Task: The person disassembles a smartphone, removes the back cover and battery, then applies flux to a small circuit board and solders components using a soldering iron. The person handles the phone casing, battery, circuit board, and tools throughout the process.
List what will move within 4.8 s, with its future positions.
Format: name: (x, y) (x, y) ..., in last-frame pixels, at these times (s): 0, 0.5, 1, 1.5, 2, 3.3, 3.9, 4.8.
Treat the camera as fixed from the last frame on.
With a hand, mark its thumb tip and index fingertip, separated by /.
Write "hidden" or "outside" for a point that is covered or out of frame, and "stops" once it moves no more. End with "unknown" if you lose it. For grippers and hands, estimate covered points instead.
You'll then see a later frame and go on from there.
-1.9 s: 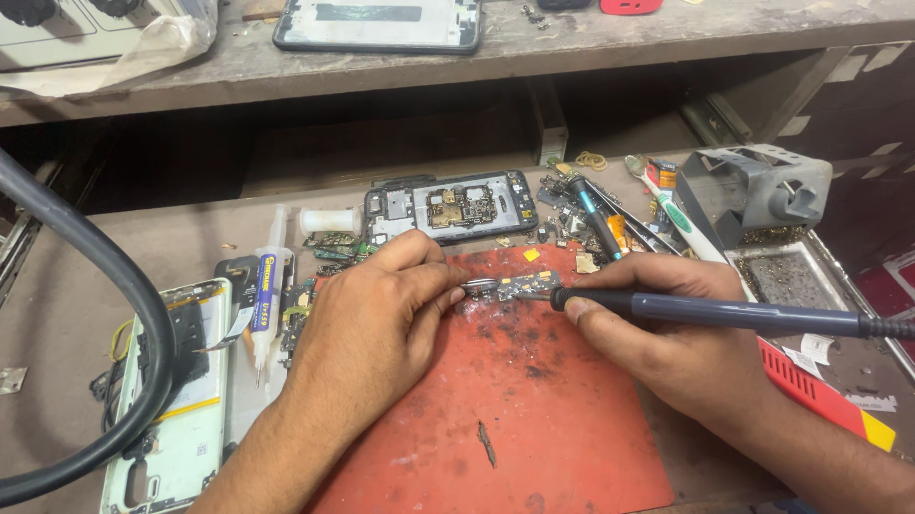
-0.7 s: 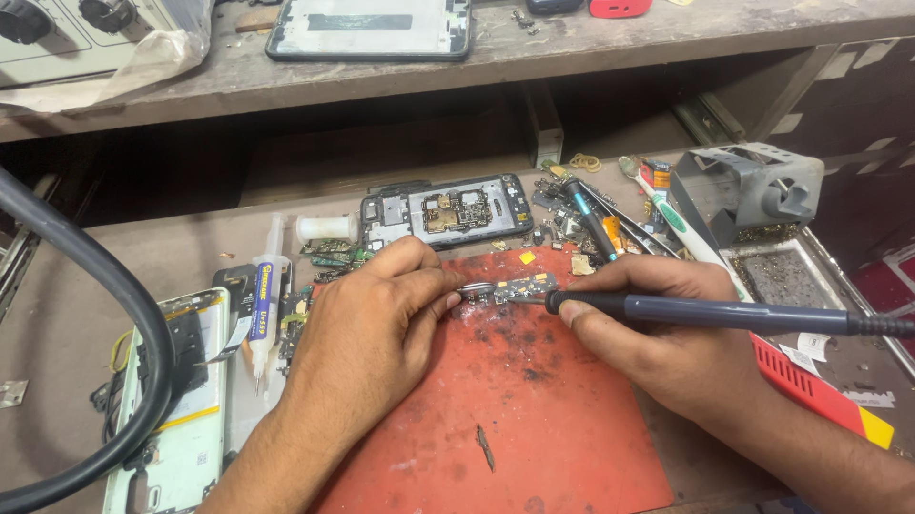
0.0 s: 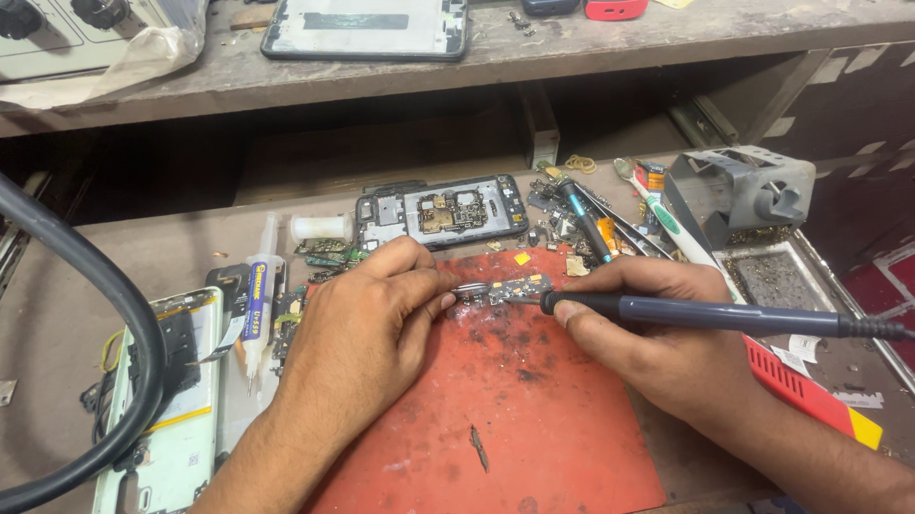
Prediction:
right hand: (568, 314)/(570, 303) (560, 318)/(558, 296) stops

